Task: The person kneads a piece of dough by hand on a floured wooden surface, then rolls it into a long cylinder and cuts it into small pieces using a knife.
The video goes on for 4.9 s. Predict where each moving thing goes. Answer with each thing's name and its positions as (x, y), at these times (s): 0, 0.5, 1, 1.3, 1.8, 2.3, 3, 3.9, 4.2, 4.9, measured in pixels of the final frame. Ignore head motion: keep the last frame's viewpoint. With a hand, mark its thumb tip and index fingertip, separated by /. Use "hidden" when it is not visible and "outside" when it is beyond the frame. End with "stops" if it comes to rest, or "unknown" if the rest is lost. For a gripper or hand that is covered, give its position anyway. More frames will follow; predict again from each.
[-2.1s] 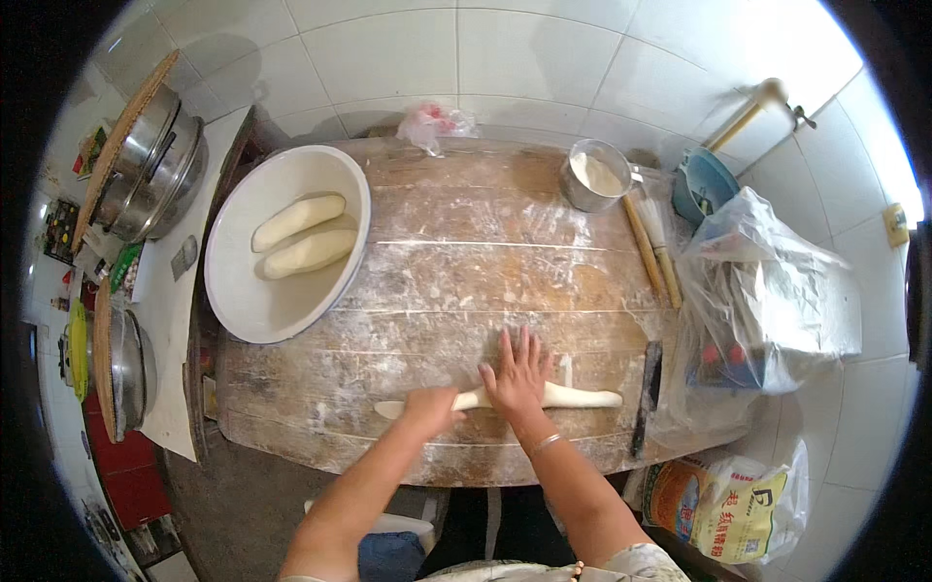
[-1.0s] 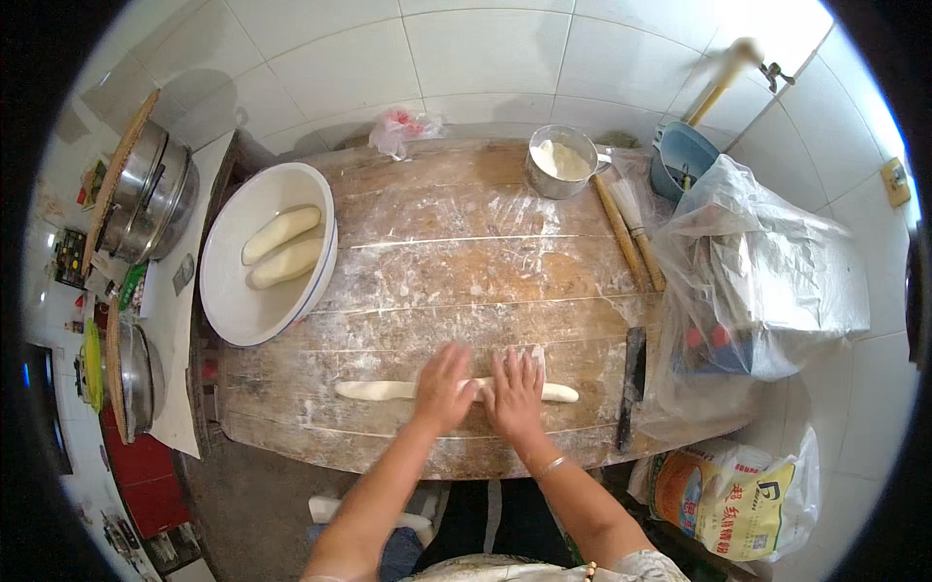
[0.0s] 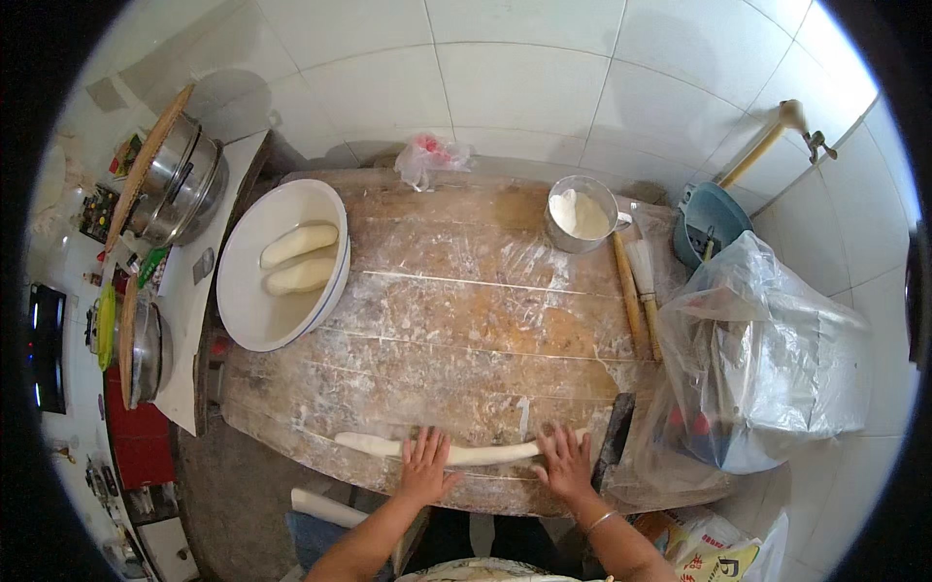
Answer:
long dough rope: (463, 455) (460, 390) (452, 403) (447, 391) (448, 412) (452, 398) (452, 405) (454, 405) (465, 439) (462, 430)
left hand: (461, 470)/(446, 434) (429, 373)/(415, 347) (424, 402)/(404, 366) (408, 376)/(379, 341) (389, 402)/(367, 365) (439, 376)/(428, 345) (392, 420)/(384, 408) (487, 388)/(472, 353) (460, 466)/(450, 425) (452, 447)/(434, 409)
right hand: (532, 463)/(542, 428) (451, 378)/(459, 340) (454, 395)/(475, 360) (461, 370)/(482, 336) (481, 409)/(503, 370) (446, 377)/(459, 341) (488, 383)/(508, 349) (501, 405)/(515, 371) (507, 448)/(525, 411) (546, 420)/(559, 384)

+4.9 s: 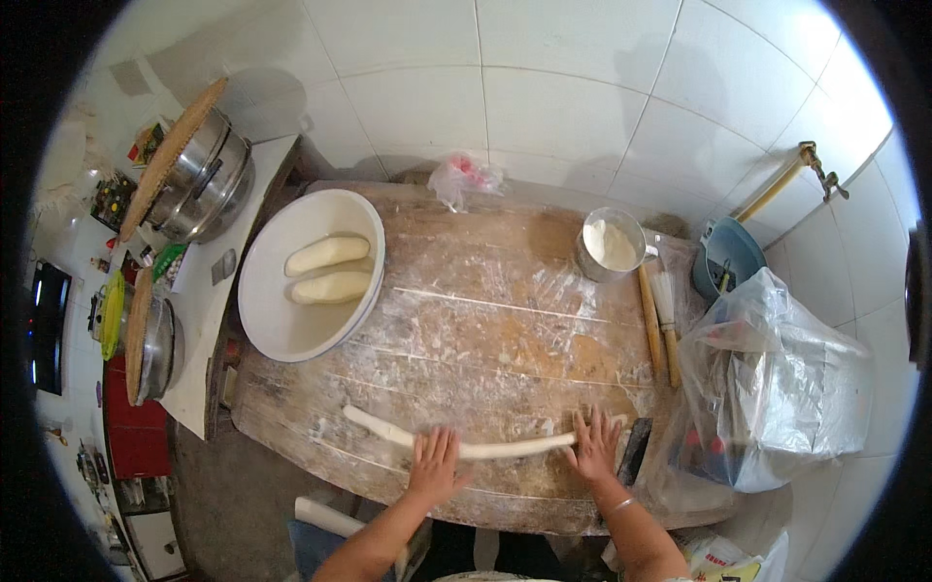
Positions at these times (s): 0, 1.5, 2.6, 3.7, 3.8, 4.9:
long dough rope: (481, 451) (472, 422) (465, 458) (459, 405) (462, 406) (467, 432)
left hand: (470, 467)/(454, 430) (436, 425)/(416, 388) (416, 484)/(402, 447) (381, 384)/(355, 350) (379, 384)/(354, 351) (426, 419)/(409, 386)
right hand: (563, 444)/(578, 408) (517, 406)/(536, 373) (454, 478)/(469, 440) unknown

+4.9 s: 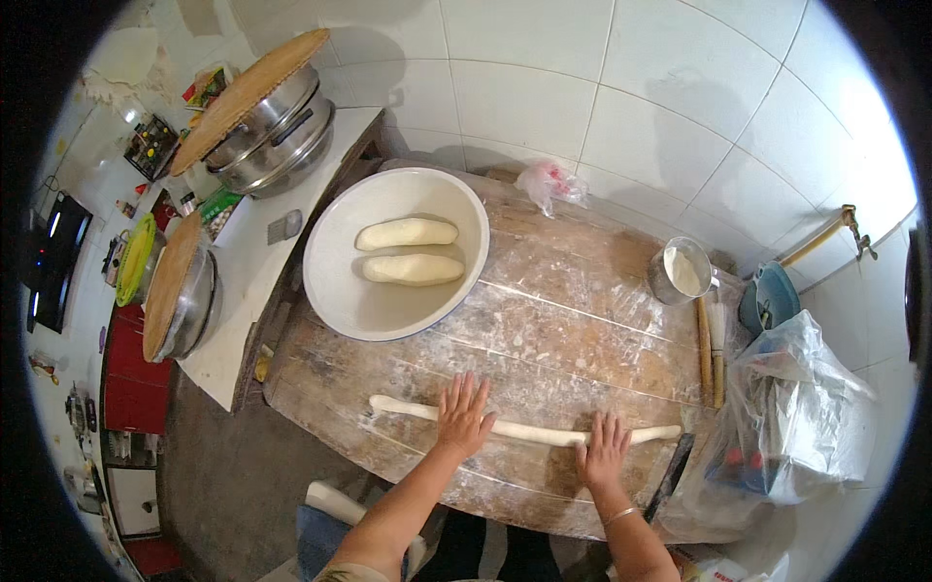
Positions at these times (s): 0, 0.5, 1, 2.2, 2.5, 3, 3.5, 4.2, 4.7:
long dough rope: (527, 434) (528, 407) (530, 443) (525, 427) (516, 432) (522, 407) (528, 426) (510, 441) (500, 434)
dark cleaver knife: (673, 471) (673, 471) (673, 471) (673, 471) (666, 479) (698, 469) stops
left hand: (487, 417)/(476, 382) (462, 364)/(445, 328) (450, 443)/(445, 427) (529, 429)/(528, 397) (535, 451)/(539, 421) (543, 401)/(539, 376) (544, 457)/(547, 428) (528, 447)/(517, 425) (532, 454)/(528, 430)
right hand: (576, 445)/(599, 416) (598, 365)/(624, 337) (590, 429)/(613, 398) (609, 458)/(633, 431) (628, 524)/(647, 517) (618, 498)/(650, 488) (644, 403)/(653, 385) (664, 298)/(662, 295) (666, 281)/(661, 275)

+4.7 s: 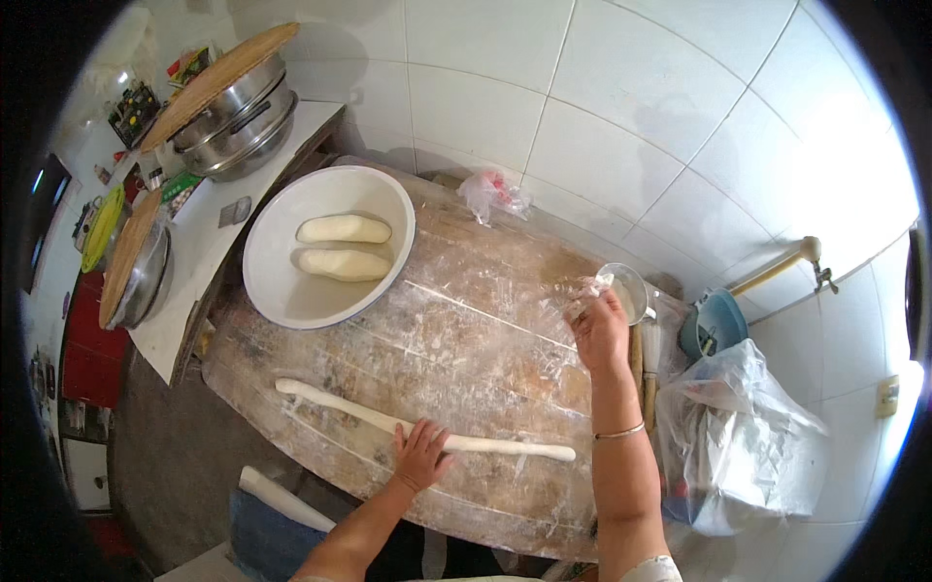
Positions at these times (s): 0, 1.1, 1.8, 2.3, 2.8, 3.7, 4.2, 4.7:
long dough rope: (419, 434) (420, 442) (418, 446) (417, 448) (433, 411) (445, 408) (453, 417) (432, 457)
metal cup of flour: (622, 294) (616, 327) stops
right hand: (588, 294)/(583, 288) (598, 363)/(598, 358) (606, 323)/(606, 313) (634, 371)/(624, 365) (509, 440)/(515, 430) (531, 427)/(552, 398) (574, 412)/(603, 391) (458, 472)/(472, 441)

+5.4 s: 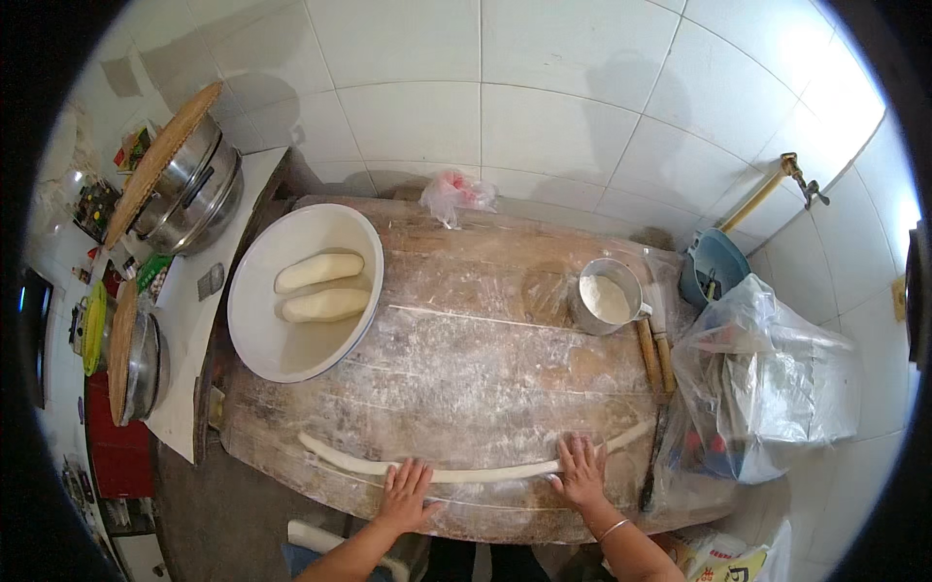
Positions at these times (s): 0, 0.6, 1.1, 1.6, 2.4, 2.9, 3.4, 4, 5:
long dough rope: (481, 476) (473, 444) (477, 419) (472, 460) (499, 451) (498, 469) (444, 436) (430, 424) (446, 459)
left hand: (441, 497)/(428, 459) (428, 424)/(420, 395) (413, 401)/(393, 368) (400, 467)/(386, 433) (480, 450)/(468, 416) (458, 483)/(460, 458) (374, 445)/(363, 423) (455, 399)/(444, 368) (454, 479)/(444, 443)
right hand: (550, 472)/(563, 435) (451, 430)/(456, 396) (488, 393)/(515, 361) (512, 470)/(524, 436) (544, 452)/(550, 419) (565, 487)/(577, 451) (562, 434)/(572, 401) (499, 390)/(505, 355) (537, 466)/(542, 431)

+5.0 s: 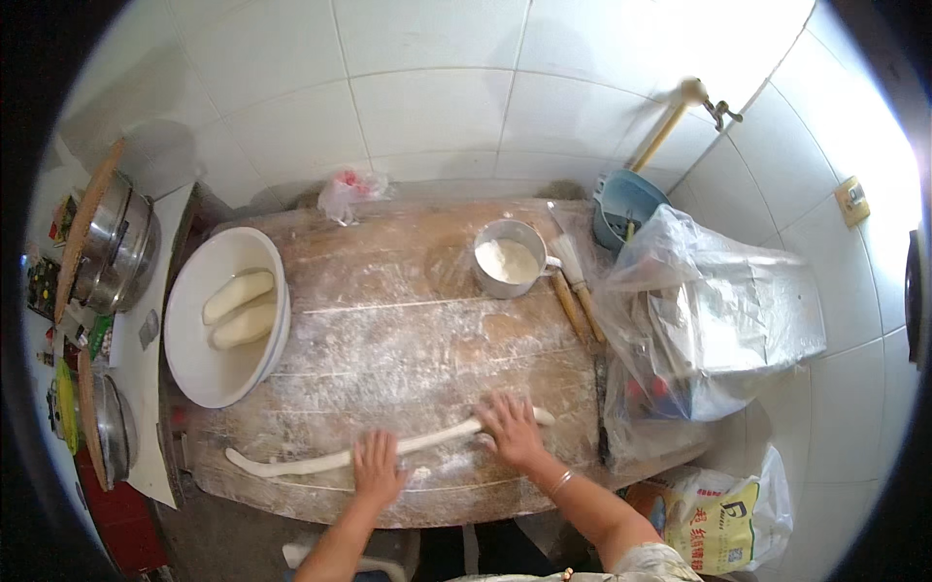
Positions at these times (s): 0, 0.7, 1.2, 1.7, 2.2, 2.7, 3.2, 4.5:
long dough rope: (393, 450) (388, 427) (394, 426) (393, 427) (395, 427) (392, 429) (388, 430) (368, 434)
dark cleaver knife: (601, 407) (597, 421) (592, 441) (572, 430) (537, 419) (527, 390) (530, 410) (505, 409)
left hand: (408, 469)/(390, 435) (432, 430)/(427, 401) (471, 418)/(478, 399) (471, 416)/(480, 396) (470, 407)/(475, 389) (479, 410)/(484, 393) (481, 416)/(491, 403) (464, 422)/(471, 408)
right hand: (484, 440)/(479, 404) (588, 464)/(604, 449) (566, 485)/(567, 492) (555, 462)/(558, 470) (534, 457)/(544, 456) (529, 431)/(537, 432) (532, 448)/(542, 450) (512, 449)/(522, 447)

